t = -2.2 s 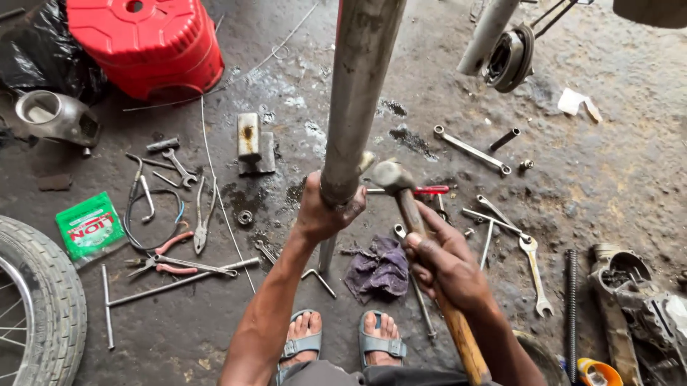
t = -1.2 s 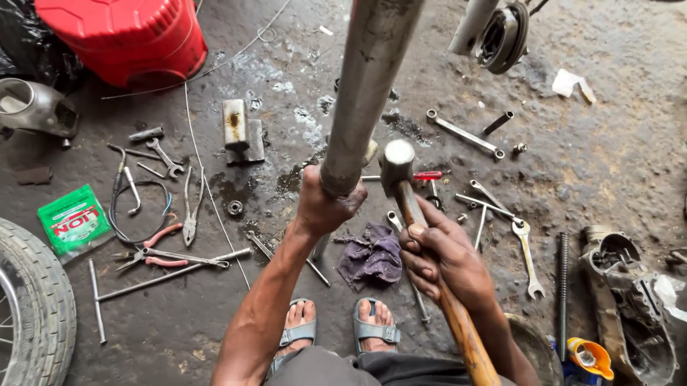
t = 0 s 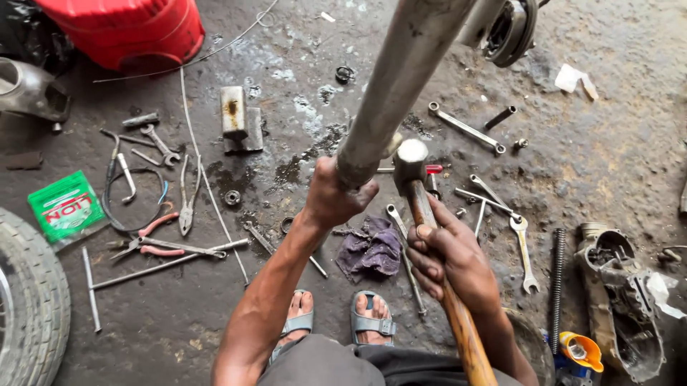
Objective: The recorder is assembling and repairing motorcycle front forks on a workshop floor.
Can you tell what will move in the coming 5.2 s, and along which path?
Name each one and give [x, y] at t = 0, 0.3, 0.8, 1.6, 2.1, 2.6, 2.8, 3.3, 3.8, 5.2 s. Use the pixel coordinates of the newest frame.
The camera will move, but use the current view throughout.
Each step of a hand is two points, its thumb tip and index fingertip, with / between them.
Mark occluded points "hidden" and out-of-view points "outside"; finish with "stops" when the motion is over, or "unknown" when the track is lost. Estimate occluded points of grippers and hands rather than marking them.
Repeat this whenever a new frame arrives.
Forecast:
wooden-handled hammer: [435, 252] [435, 249] [438, 248] [443, 226] [428, 237] [412, 254] stops
grey outer fork tube: [399, 80] [402, 75] [410, 71] [409, 69] [415, 42] [511, 69] [522, 79] [545, 85] [566, 66] [547, 66]
chrome inner fork tube with damper rod: hidden hidden hidden [351, 180] [348, 180] [367, 197] [372, 198] [384, 196] [390, 191] [384, 191]
left hand: [373, 181]/[368, 177] [371, 178]/[365, 182] [374, 177]/[365, 185] [372, 178]/[366, 182] [375, 177]/[363, 190] [393, 202]/[389, 202] [396, 210]/[392, 205] [403, 207]/[389, 208] [402, 203]/[402, 196] [400, 203]/[394, 200]
right hand: [422, 233]/[414, 188] [426, 237]/[423, 182] [429, 232]/[422, 181] [432, 212]/[432, 171] [417, 211]/[435, 194] [384, 145]/[394, 116] [395, 153]/[407, 124] [439, 126]/[453, 104] [450, 111]/[468, 84] [442, 129]/[465, 87]

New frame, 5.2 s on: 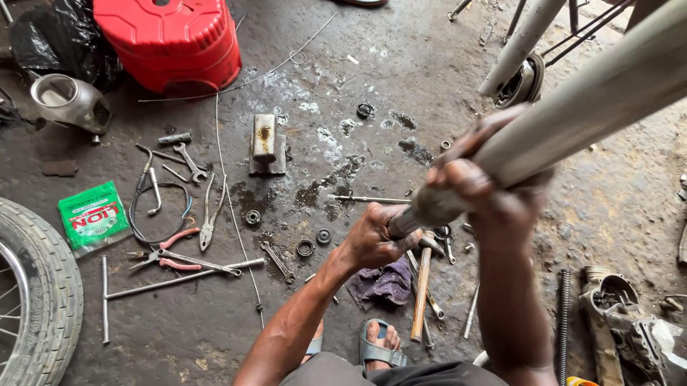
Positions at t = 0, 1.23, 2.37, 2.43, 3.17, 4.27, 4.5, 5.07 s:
grey outer fork tube: [558, 120] [572, 95] [643, 178] [645, 180] [435, 197] [411, 247] stops
chrome inner fork tube with damper rod: [404, 222] [409, 213] [407, 198] [403, 198] [366, 194] [421, 209] [422, 213] [425, 199]
left hand: [419, 234]/[413, 230] [419, 232]/[403, 230] [410, 236]/[384, 236] [405, 235]/[380, 236] [386, 227]/[356, 236] [397, 256]/[382, 251] [372, 259]/[362, 256] [365, 251]/[360, 257]
right hand: [466, 167]/[487, 133] [487, 124]/[513, 90] unknown

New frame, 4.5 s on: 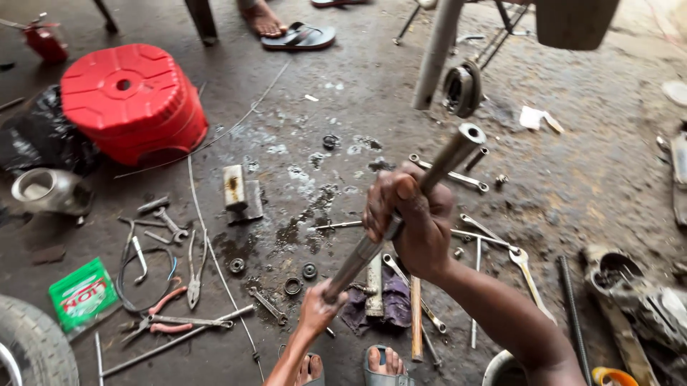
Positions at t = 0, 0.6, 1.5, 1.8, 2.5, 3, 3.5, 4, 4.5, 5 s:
chrome inner fork tube with damper rod: [370, 244] [377, 227] [412, 213] [393, 211] [402, 183] [395, 181] [390, 165] [395, 144] [399, 141] [401, 144]
left hand: [347, 295]/[338, 292] [345, 285]/[342, 292] [374, 272]/[372, 271] [371, 277]/[360, 276] [398, 239]/[385, 244] [394, 233]/[375, 239] [392, 208]/[382, 214] [392, 206]/[385, 209] [385, 204]/[383, 206] [384, 198]/[383, 196]
right hand: [409, 188]/[393, 206] [425, 151]/[404, 170] [471, 107]/[445, 142] [429, 119]/[403, 143] [456, 109]/[442, 118] [448, 107]/[434, 116] [428, 80]/[416, 68] [395, 121]/[426, 95] [395, 122]/[424, 102] [401, 122]/[431, 106]

